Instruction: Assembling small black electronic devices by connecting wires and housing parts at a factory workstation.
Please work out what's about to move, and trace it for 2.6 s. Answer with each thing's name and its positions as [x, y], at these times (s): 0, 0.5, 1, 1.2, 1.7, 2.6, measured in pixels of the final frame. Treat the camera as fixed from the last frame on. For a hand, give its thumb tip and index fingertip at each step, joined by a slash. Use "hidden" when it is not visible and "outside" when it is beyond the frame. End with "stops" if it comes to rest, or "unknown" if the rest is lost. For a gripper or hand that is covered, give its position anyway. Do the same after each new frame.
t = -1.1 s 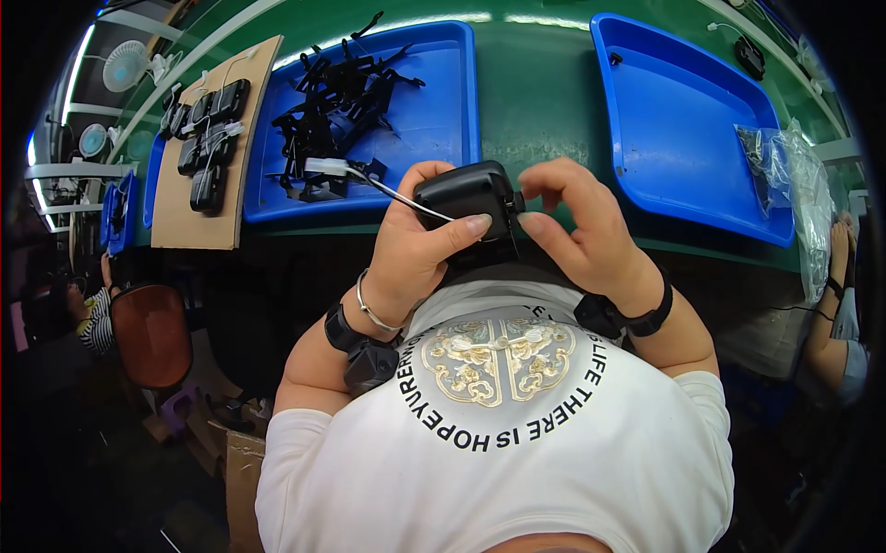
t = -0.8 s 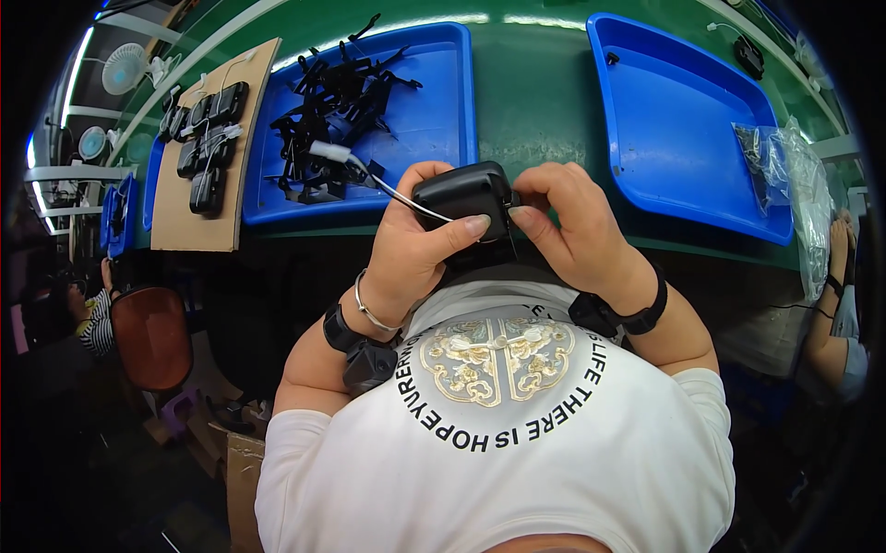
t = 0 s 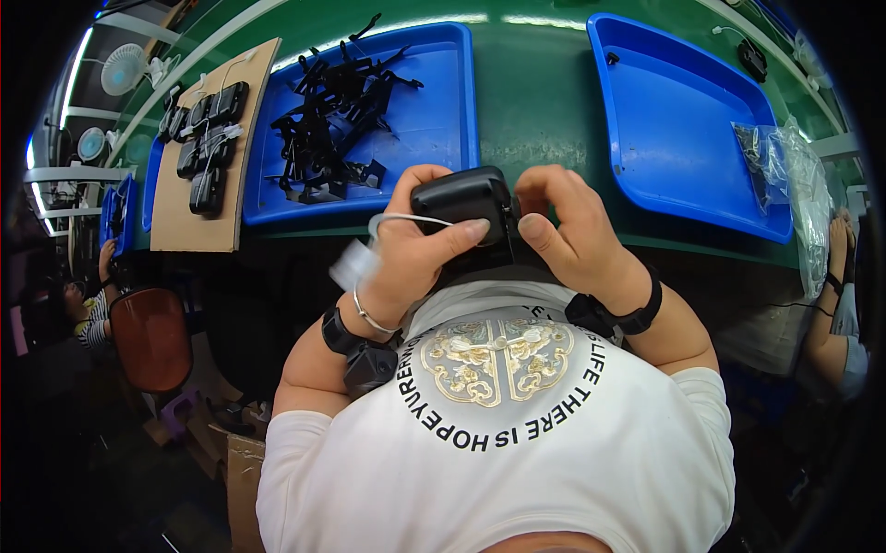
black device with white cable and bracket: [462, 209] [467, 209] [469, 212] [467, 214] [468, 213] [470, 230]
left hand: [484, 226]/[456, 180] [487, 226]/[463, 185] [489, 237]/[462, 187] [487, 232]/[465, 184] [487, 235]/[462, 186] [477, 230]/[471, 197]
right hand: [515, 209]/[522, 214] [514, 201]/[527, 205] [515, 201]/[525, 220] [519, 208]/[527, 209] [515, 206]/[526, 212] [520, 232]/[529, 221]

